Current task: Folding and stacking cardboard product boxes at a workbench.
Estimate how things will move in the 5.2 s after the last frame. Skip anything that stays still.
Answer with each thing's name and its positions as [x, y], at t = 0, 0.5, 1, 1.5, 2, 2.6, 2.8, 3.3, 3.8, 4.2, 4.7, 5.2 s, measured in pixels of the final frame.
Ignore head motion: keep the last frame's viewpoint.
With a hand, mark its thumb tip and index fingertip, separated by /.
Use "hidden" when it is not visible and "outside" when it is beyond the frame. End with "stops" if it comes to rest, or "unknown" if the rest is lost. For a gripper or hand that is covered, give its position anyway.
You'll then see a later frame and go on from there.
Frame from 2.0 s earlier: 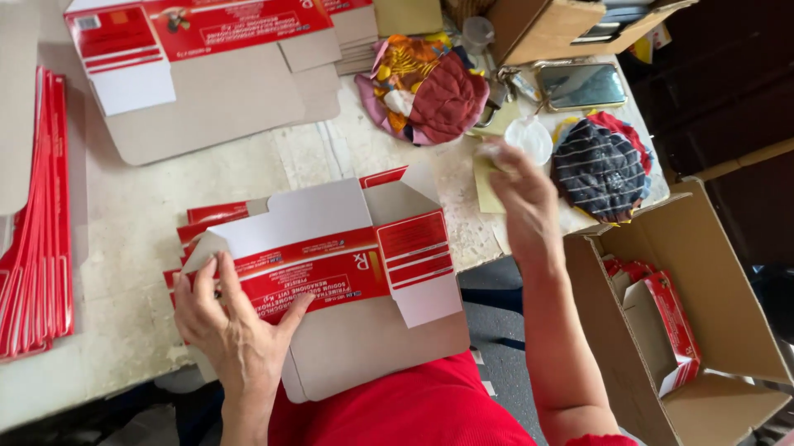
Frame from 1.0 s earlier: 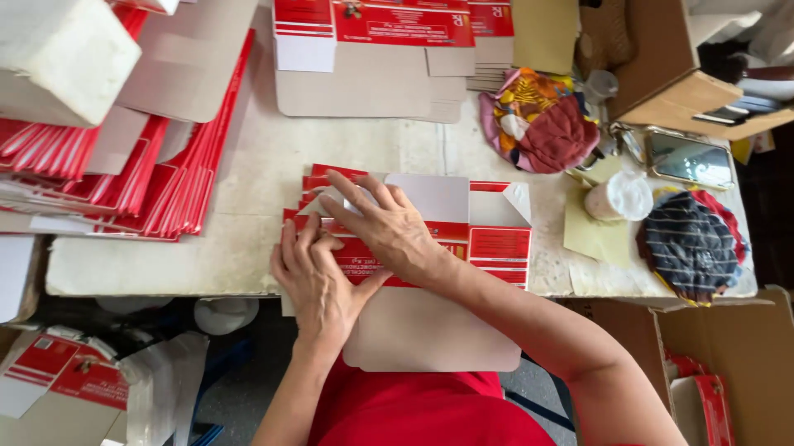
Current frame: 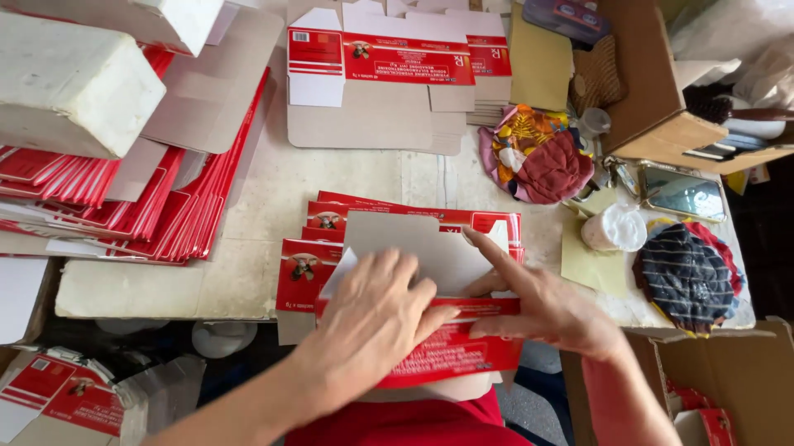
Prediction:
red and white cardboard box blank: [422, 316] [440, 326] [409, 313] [394, 285] [402, 282] [294, 272] stops
red and white cardboard box blank: [378, 72] [378, 72] [378, 72] [378, 72] [375, 59] [403, 283] [423, 284] [485, 291] [476, 279] [477, 285] [436, 284] [442, 280]
left hand: [460, 302]/[426, 289] [468, 306]/[439, 297] [412, 272]/[400, 283] [425, 276]/[401, 212] [437, 278]/[411, 215] [409, 257]/[395, 232] [372, 243]/[365, 212] [380, 235]/[378, 198] [358, 213]/[367, 215] [357, 215]/[369, 223] [360, 199]/[360, 188] [360, 197]/[367, 184]
right hand: [476, 331]/[475, 226] [431, 260]/[399, 184] [509, 236]/[523, 190] [435, 216]/[452, 162] [377, 134]/[359, 87] [511, 224]/[570, 168] [557, 221]/[617, 161] [641, 229]/[678, 163] [599, 211]/[645, 145] [589, 189]/[647, 115] [465, 297]/[433, 251] [405, 270]/[376, 235]

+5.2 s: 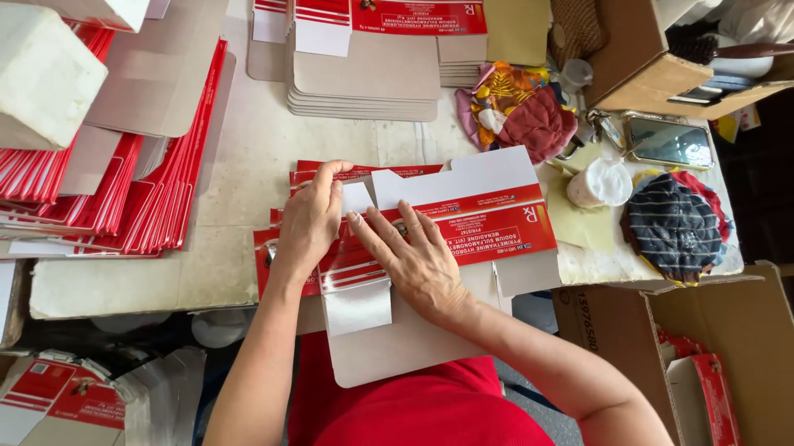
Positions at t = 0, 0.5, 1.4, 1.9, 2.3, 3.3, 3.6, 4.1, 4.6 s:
red and white cardboard box blank: [428, 260] [434, 259] [377, 261] [378, 258] [405, 260] [402, 263] [399, 266] [394, 263] [386, 262]
left hand: [337, 181]/[343, 167] [326, 191]/[334, 200] [230, 201]/[282, 198] [295, 216]/[247, 159] [378, 269]/[309, 210] [375, 267]/[311, 210] [375, 270]/[312, 211] [371, 266]/[315, 236] [372, 274]/[327, 223]
right hand: [389, 253]/[356, 220] [514, 272]/[540, 197] [459, 209]/[521, 141] [436, 234]/[486, 170] [456, 224]/[511, 153] [541, 190]/[535, 168] [524, 197]/[506, 186] [391, 212]/[365, 192] [433, 234]/[445, 191]

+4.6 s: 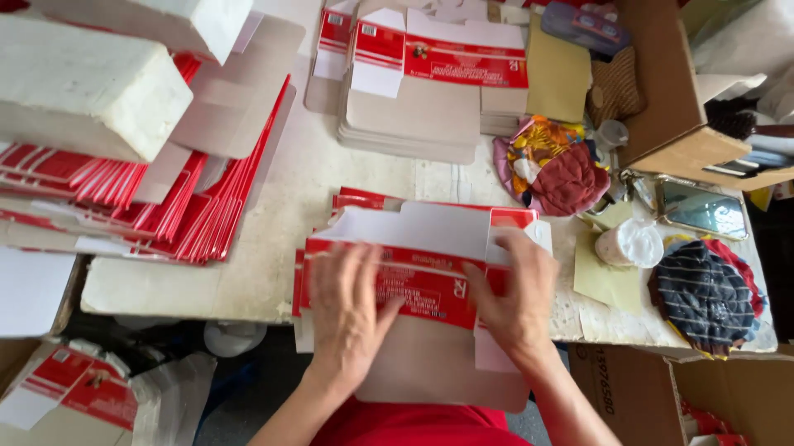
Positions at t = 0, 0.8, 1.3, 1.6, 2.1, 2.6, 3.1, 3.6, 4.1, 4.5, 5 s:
red and white cardboard box blank: [422, 291] [435, 319] [446, 320] [415, 312] [409, 292] [403, 289] [293, 277] stops
red and white cardboard box blank: [432, 77] [432, 77] [432, 77] [432, 77] [432, 77] [436, 79] [422, 269] [490, 282] [470, 297] [431, 296] [427, 290]
left hand: [404, 300]/[370, 246] [459, 314]/[434, 312] [470, 285]/[443, 278] [408, 269]/[393, 273] [444, 286]/[434, 226] [445, 286]/[436, 225] [425, 269]/[411, 226] [377, 232]/[358, 189] [352, 216]/[359, 216] [303, 231]/[339, 223] [337, 257]/[278, 204]
right hand: [468, 268]/[488, 230] [474, 304]/[463, 207] [465, 268]/[434, 185] [486, 249]/[496, 199] [432, 178]/[448, 98] [448, 120]/[425, 89] [536, 232]/[609, 175] [619, 286]/[721, 213] [566, 265]/[608, 193] [529, 250]/[573, 188] [488, 265]/[546, 213]

